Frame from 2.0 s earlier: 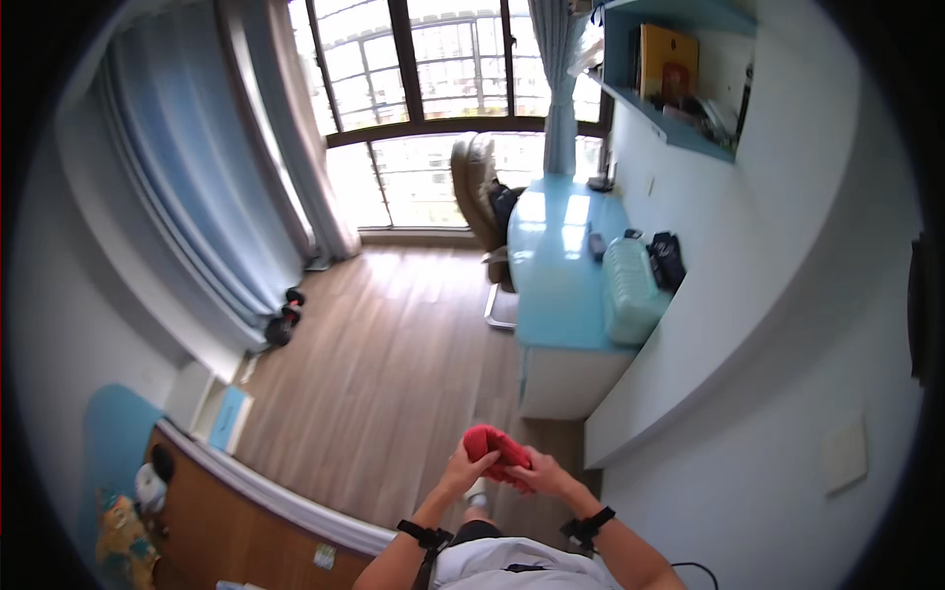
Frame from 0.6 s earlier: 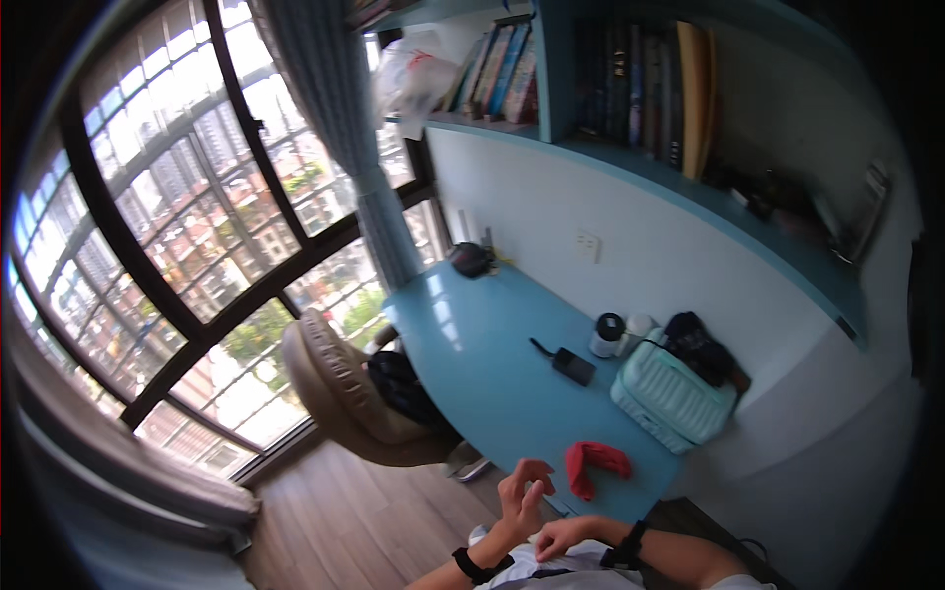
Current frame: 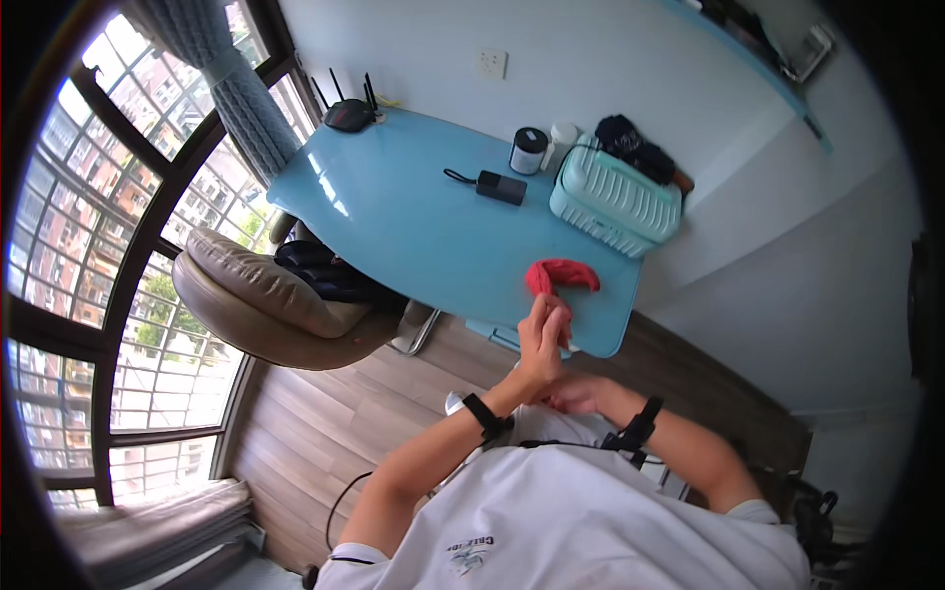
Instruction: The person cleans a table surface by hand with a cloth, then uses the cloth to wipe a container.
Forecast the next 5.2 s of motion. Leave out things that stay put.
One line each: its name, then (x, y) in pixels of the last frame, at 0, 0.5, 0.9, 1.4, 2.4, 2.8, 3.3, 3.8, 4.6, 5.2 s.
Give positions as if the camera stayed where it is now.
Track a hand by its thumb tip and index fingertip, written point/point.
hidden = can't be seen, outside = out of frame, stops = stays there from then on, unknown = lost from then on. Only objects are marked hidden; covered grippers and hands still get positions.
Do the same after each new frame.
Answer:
red cloth: (558, 276) (558, 276) (558, 276) (558, 276) (558, 276) (558, 276) (553, 289) (550, 291) (567, 279) (545, 294)
left hand: (556, 306)/(564, 315) (548, 278)/(558, 286) (559, 271)/(570, 278) (570, 274)/(579, 281) (521, 255)/(534, 266) (424, 172)/(454, 173) (398, 97)/(444, 96) (534, 272)/(527, 293) (562, 256)/(568, 264) (546, 278)/(540, 272)
right hand: (522, 400)/(522, 395) (547, 410)/(527, 403) (572, 398)/(566, 409) (593, 393)/(591, 398) (535, 391)/(528, 391) (530, 351)/(525, 342) (534, 320)/(552, 305) (643, 253)/(628, 258) (695, 237)/(682, 240) (559, 281)/(559, 288)

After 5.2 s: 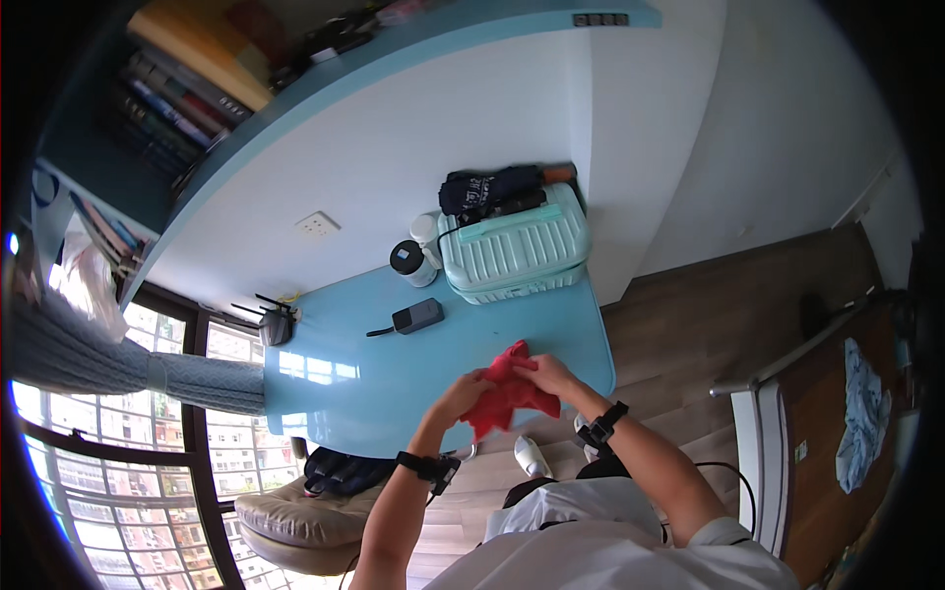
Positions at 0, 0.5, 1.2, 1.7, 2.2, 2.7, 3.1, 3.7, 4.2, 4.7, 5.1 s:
red cloth: (506, 391) (494, 373) (410, 300) (456, 316) (525, 265) (455, 316) (395, 307) (374, 349) (412, 365) (447, 284) (492, 370)
left hand: (495, 380)/(493, 369) (439, 399)/(436, 373) (321, 325)/(332, 314) (317, 295)/(312, 282) (435, 332)/(434, 301) (365, 329)/(340, 320) (253, 299)/(244, 288) (242, 349)/(219, 336) (266, 364)/(253, 345) (368, 367)/(363, 360) (358, 322)/(355, 316)
right hand: (511, 370)/(521, 368) (559, 385)/(541, 338) (504, 209)/(506, 210) (483, 155)/(490, 171) (480, 137)/(504, 149) (607, 199)/(547, 209) (568, 237)/(466, 233) (536, 280)/(510, 276) (576, 345)/(585, 316) (593, 294)/(586, 289) (588, 250)/(580, 241)

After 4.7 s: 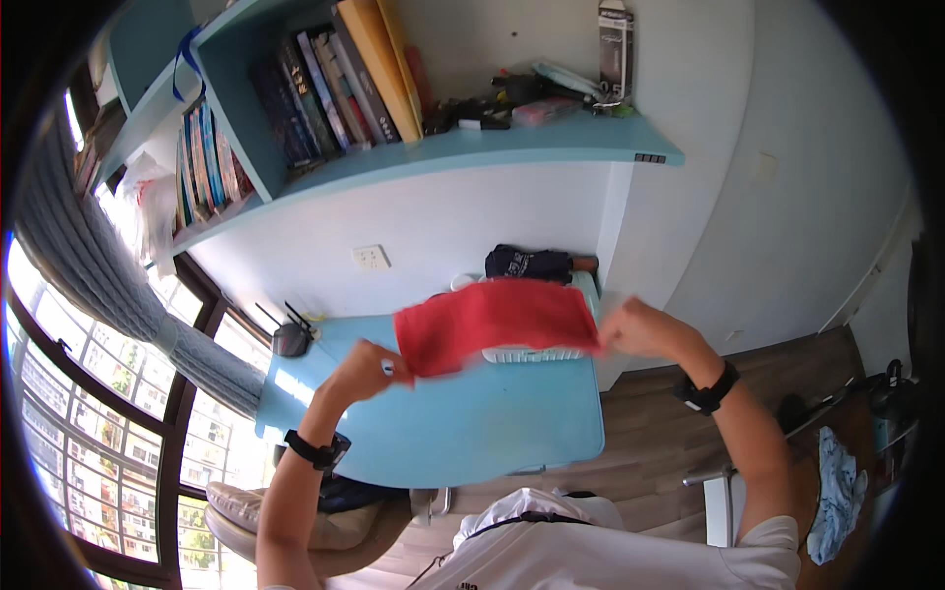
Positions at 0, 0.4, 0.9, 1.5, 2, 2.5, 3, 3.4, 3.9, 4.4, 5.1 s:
red cloth: (495, 322) (514, 400) (473, 280) (454, 329) (437, 327) (382, 367) (482, 424) (495, 435) (500, 438) (508, 460) (496, 418)
left hand: (406, 380)/(403, 372) (405, 340)/(403, 335) (354, 269)/(359, 270) (314, 254)/(321, 255) (302, 279)/(311, 286) (286, 327)/(285, 322) (539, 478)/(533, 470) (507, 481)/(495, 483) (456, 482)/(444, 490) (426, 484)/(428, 483) (435, 476)/(434, 475)
right hand: (605, 346)/(599, 342) (604, 314)/(600, 306) (598, 252)/(594, 243) (581, 243)/(579, 236) (547, 297)/(554, 283) (485, 321)/(484, 311) (550, 432)/(559, 439) (549, 473)/(536, 481) (554, 484)/(550, 493) (576, 474)/(567, 476) (583, 452)/(576, 456)

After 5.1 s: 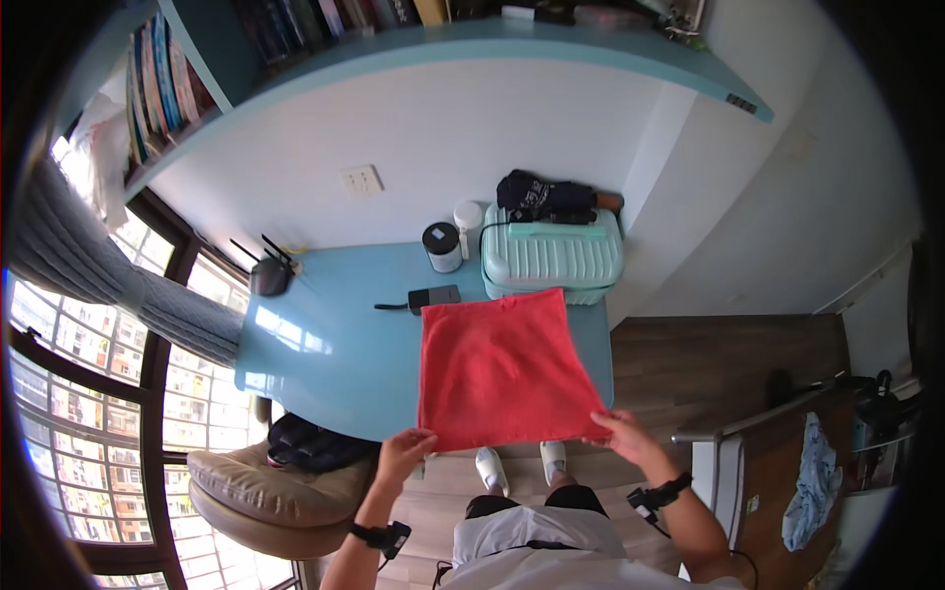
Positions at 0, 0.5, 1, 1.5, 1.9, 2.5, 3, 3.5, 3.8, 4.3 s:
red cloth: (502, 372) (510, 406) (505, 384) (506, 384) (562, 412) (528, 396) (500, 401) (492, 347) (491, 381) (492, 372)
left hand: (433, 438)/(432, 435) (451, 469)/(451, 464) (437, 363)/(429, 365) (441, 382)/(435, 372) (499, 460)/(495, 445) (487, 451)/(480, 442) (469, 309)/(480, 321) (459, 402)/(463, 393) (468, 441)/(468, 429) (468, 363)/(457, 365)
right hand: (595, 414)/(585, 417) (588, 433)/(590, 427) (564, 341)/(565, 350) (561, 354)/(570, 346) (618, 346)/(615, 340) (538, 446)/(546, 448) (546, 333)/(547, 331) (533, 415)/(525, 382) (536, 429)/(534, 416) (519, 350)/(524, 353)

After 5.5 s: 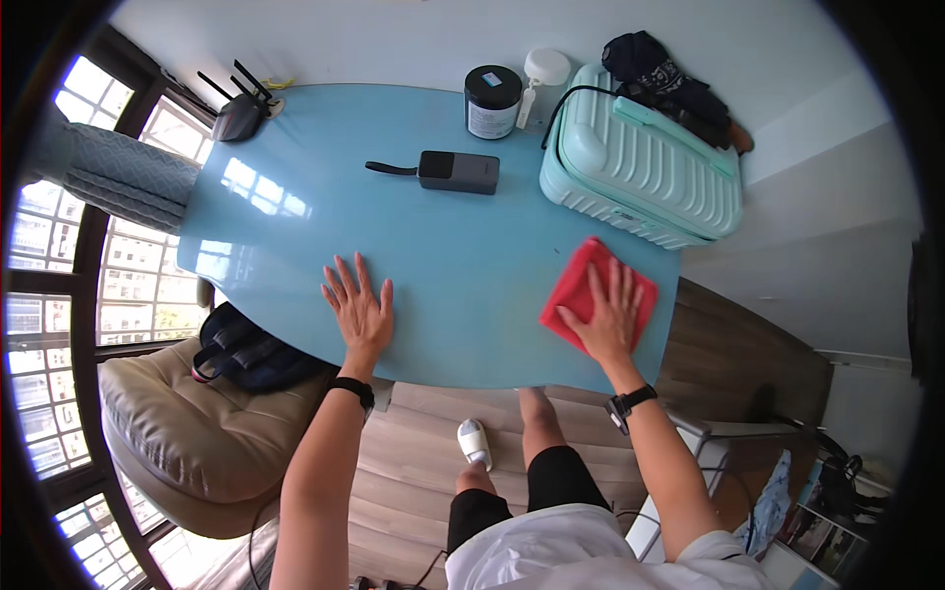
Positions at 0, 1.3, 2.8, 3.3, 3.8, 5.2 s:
red cloth: (598, 296) (637, 310) (595, 341) (576, 341) (539, 265) (641, 324)
right hand: (561, 309)/(593, 263) (594, 311)/(627, 271) (557, 352)/(567, 314) (539, 356)/(552, 313) (485, 281)/(502, 232) (606, 335)/(634, 298)

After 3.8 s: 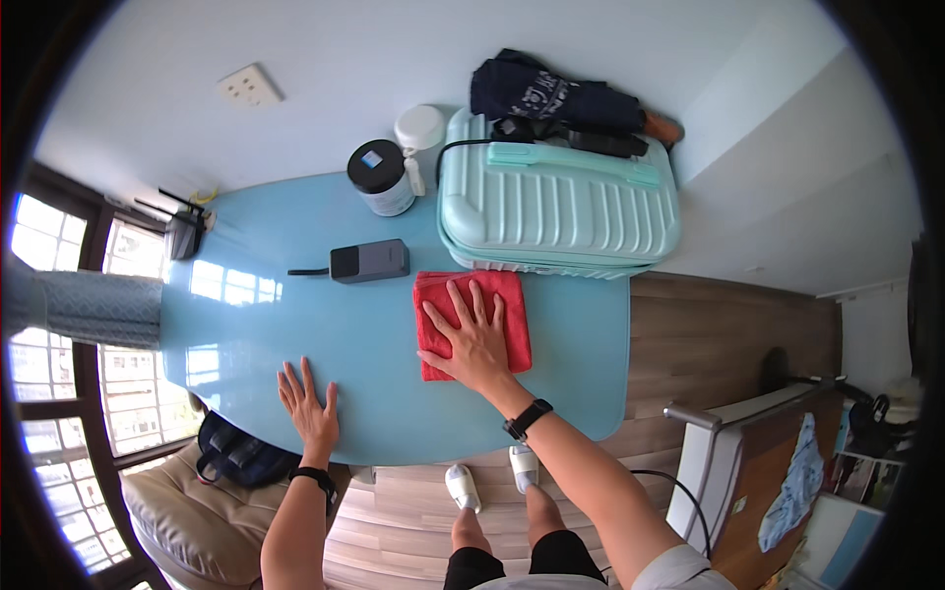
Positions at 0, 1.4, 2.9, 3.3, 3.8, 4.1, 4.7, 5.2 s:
red cloth: (472, 324) (598, 355) (388, 377) (591, 363) (379, 376) (525, 391) (381, 357) (603, 384)
left hand: (332, 384)/(303, 358) (332, 375)/(311, 351) (316, 378)/(303, 355) (327, 380)/(313, 356) (324, 378)/(312, 352) (312, 379)/(300, 355) (327, 376)/(313, 352) (324, 376)/(309, 354)
right hand: (423, 353)/(428, 302) (564, 373)/(585, 329) (371, 405)/(355, 378) (563, 376)/(579, 331) (354, 408)/(336, 370) (496, 412)/(498, 373) (346, 385)/(335, 345) (570, 379)/(589, 345)

